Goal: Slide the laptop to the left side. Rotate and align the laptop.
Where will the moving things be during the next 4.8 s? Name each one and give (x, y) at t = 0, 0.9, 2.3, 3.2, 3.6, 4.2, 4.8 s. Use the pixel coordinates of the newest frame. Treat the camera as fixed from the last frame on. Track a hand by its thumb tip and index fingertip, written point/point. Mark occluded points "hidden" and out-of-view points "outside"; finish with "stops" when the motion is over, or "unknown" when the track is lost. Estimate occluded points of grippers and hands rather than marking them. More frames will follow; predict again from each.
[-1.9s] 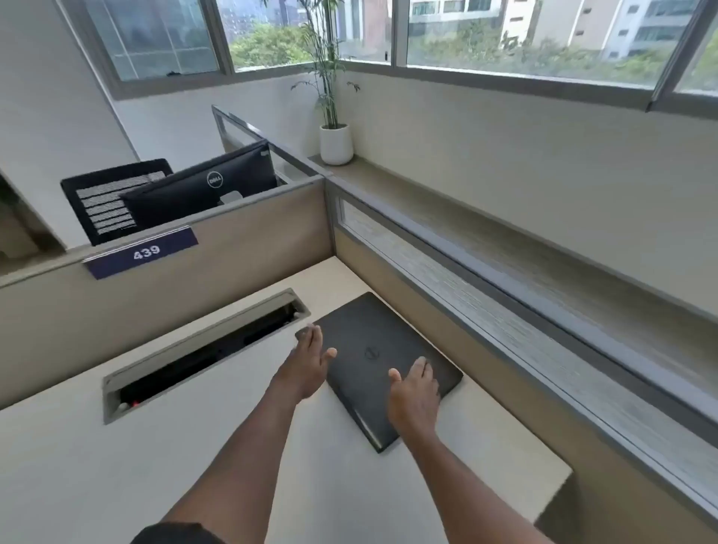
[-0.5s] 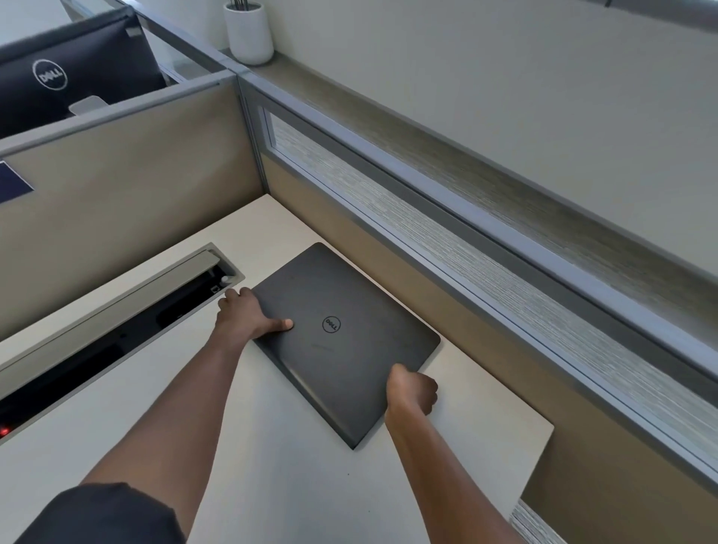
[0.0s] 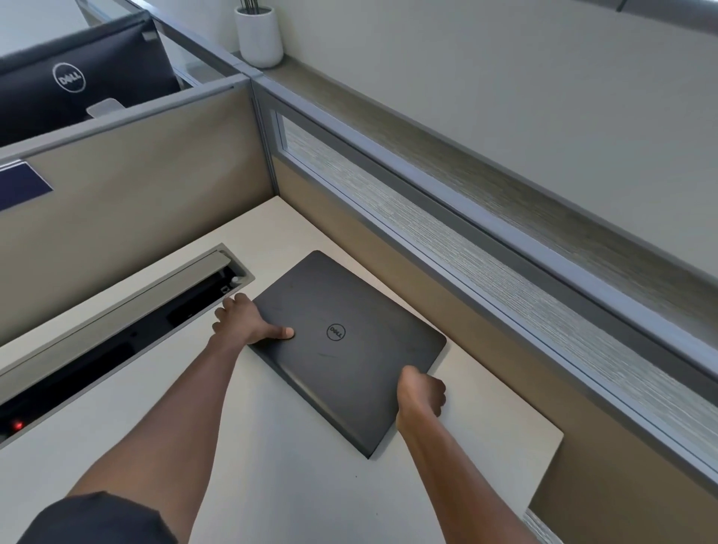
dark gray Dell laptop: (341, 341) (224, 411) (129, 481) (126, 484) (121, 490) (132, 479) (137, 475)
left hand: (292, 335)/(237, 305) (163, 475)/(101, 504) outside outside outside outside (138, 539)/outside
right hand: (408, 378)/(415, 387) (320, 370)/(322, 373) (224, 384)/(230, 390) (230, 433)/(243, 388) (225, 436)/(233, 389) (158, 424)/(151, 381) (143, 426)/(140, 379)

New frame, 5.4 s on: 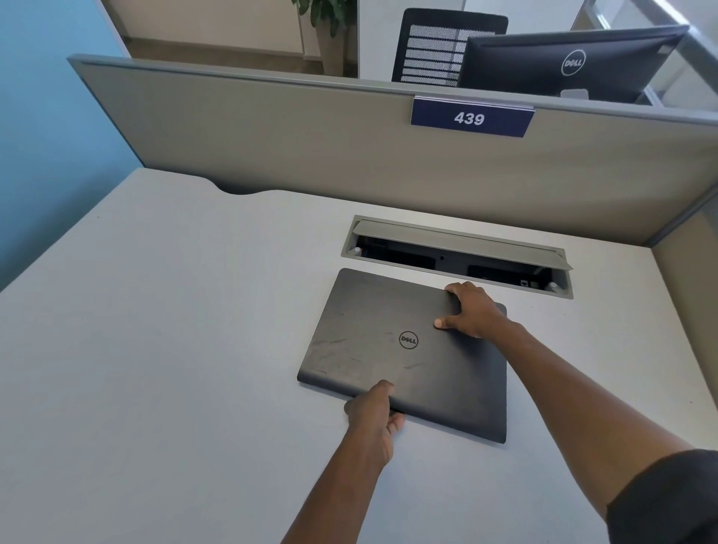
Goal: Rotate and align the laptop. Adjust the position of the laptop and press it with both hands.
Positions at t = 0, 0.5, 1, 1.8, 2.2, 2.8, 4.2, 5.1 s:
dark gray Dell laptop: (406, 347) (417, 361) (410, 365) (400, 360) (402, 350) (418, 343) stops
left hand: (395, 389)/(380, 395) (386, 405)/(370, 394) (348, 365)/(343, 349) (363, 308)/(378, 300) (385, 293)/(402, 287) (405, 286)/(429, 283) (348, 407)/(332, 363) (333, 391)/(330, 356)
right hand: (435, 325)/(449, 294) (464, 337)/(475, 322) (469, 371)/(482, 378) (435, 425)/(438, 434) (406, 424)/(409, 433) (397, 420)/(397, 420) (481, 402)/(516, 375) (495, 430)/(514, 394)

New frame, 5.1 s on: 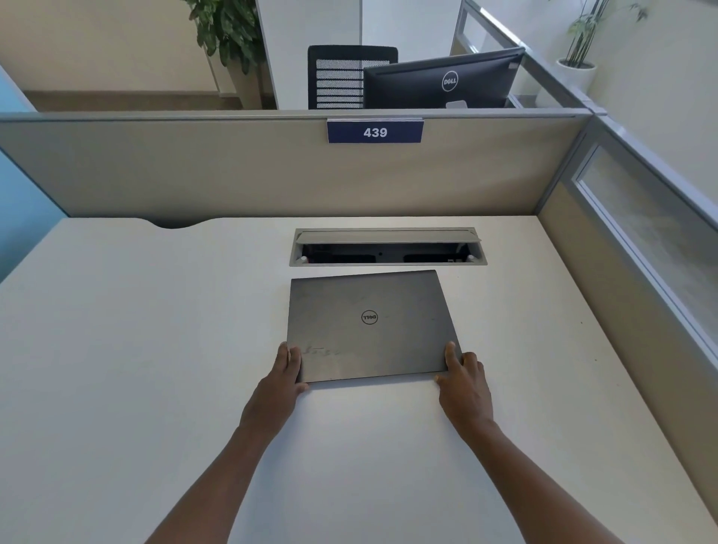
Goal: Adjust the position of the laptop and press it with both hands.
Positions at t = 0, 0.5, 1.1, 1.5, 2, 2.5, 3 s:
left hand: (304, 382)/(295, 353) (298, 378)/(292, 347) (297, 379)/(293, 345) (297, 380)/(291, 344) (358, 362)/(340, 328) stops
right hand: (444, 378)/(454, 345) (458, 378)/(450, 348) (459, 379)/(451, 351) (457, 378)/(451, 350) (396, 356)/(405, 327) (373, 359)/(385, 329) (375, 359)/(385, 330)

